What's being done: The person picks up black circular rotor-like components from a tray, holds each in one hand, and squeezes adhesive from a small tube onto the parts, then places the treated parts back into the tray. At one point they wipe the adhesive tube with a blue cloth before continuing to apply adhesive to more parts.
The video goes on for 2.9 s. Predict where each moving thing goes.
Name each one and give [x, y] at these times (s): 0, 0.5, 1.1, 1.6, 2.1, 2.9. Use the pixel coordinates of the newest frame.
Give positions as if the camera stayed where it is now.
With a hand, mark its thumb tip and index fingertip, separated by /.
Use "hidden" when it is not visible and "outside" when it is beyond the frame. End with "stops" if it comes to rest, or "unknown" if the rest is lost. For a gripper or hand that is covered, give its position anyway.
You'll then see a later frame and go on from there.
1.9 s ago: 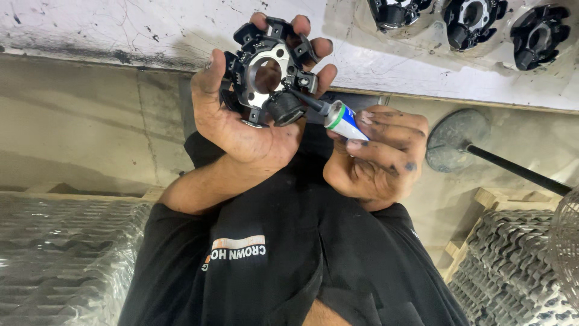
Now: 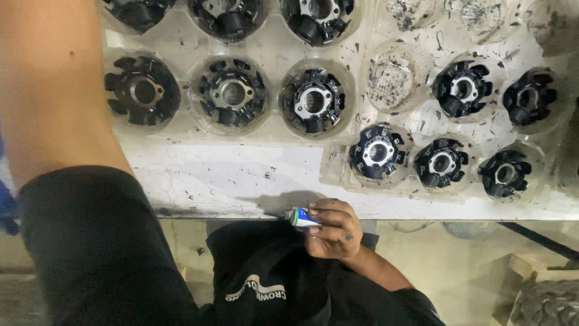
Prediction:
small blue and white adhesive tube: [301, 217] [297, 212] [352, 234] [339, 272] [341, 286] [348, 284]
black rotor with silver hub: hidden hidden [222, 204] [270, 295] [280, 312] [287, 287]
right hand: [307, 221]/[316, 227] [302, 216]/[311, 222] [341, 237]/[370, 248] [338, 276]/[364, 290] [338, 283]/[354, 316] [348, 281]/[356, 314]

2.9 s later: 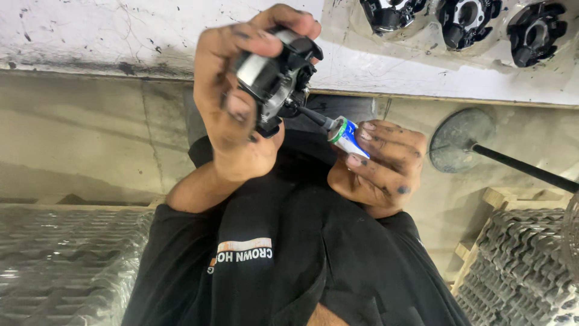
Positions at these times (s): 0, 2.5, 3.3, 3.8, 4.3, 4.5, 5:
small blue and white adhesive tube: [346, 136] [333, 75] [327, 74] [356, 63] [347, 109] [350, 122] [347, 124]
black rotor with silver hub: hidden hidden hidden outside [284, 62] [293, 71] [300, 64]
right hand: [344, 140]/[355, 159] [331, 86]/[342, 88] [322, 86]/[336, 88] [344, 72]/[372, 73] [341, 115]/[369, 126] [339, 130]/[369, 143] [349, 127]/[358, 148]

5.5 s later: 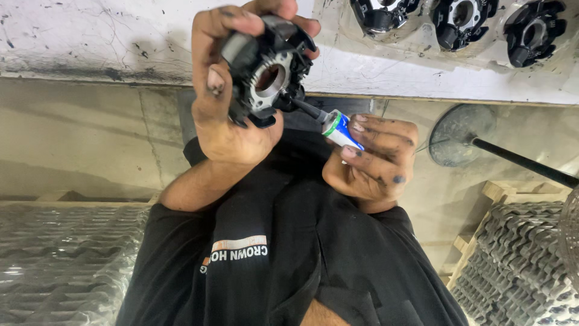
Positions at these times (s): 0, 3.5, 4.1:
small blue and white adhesive tube: [338, 129] [382, 89] [343, 157]
left hand: [214, 81]/[256, 37] outside [230, 132]/[276, 79]
right hand: [339, 136]/[351, 152] [368, 91]/[396, 104] [329, 163]/[364, 178]

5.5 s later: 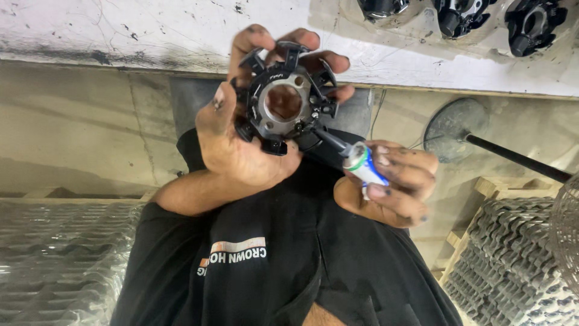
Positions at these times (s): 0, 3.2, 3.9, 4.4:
small blue and white adhesive tube: [361, 164] [341, 62] [354, 141] [350, 160]
black rotor with silver hub: hidden outside [300, 82] [299, 121]
left hand: [215, 98]/[266, 72] outside [283, 124]/[316, 53] [291, 164]/[317, 91]
right hand: [345, 160]/[377, 186] [334, 68]/[350, 78] [338, 153]/[375, 165] [340, 158]/[360, 183]

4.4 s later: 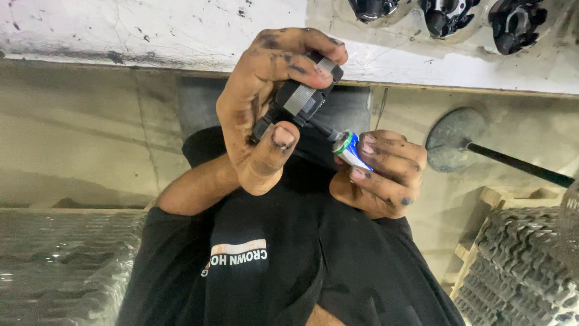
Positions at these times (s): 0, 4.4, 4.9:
small blue and white adhesive tube: [349, 150] [346, 69] [346, 84]
right hand: [339, 150]/[359, 171] [335, 71]/[354, 78] [334, 82]/[348, 94]

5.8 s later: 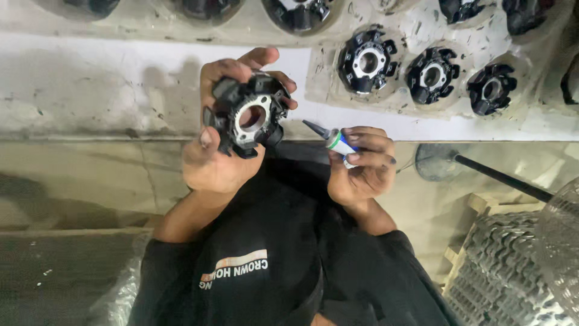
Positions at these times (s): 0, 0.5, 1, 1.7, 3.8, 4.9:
small blue and white adhesive tube: [340, 143] [337, 190] [324, 194] [326, 197] [307, 132] [296, 141]
black rotor with silver hub: [249, 116] [264, 163] [275, 173] [270, 165] hidden hidden
left hand: [212, 130]/[249, 71] [257, 191]/[273, 136] [277, 199]/[288, 148] [242, 184]/[267, 143] unknown
right hand: [334, 147]/[356, 158] [322, 194]/[354, 209] [321, 197]/[331, 213] [315, 200]/[329, 213] [298, 138]/[314, 144] [293, 152]/[303, 154]

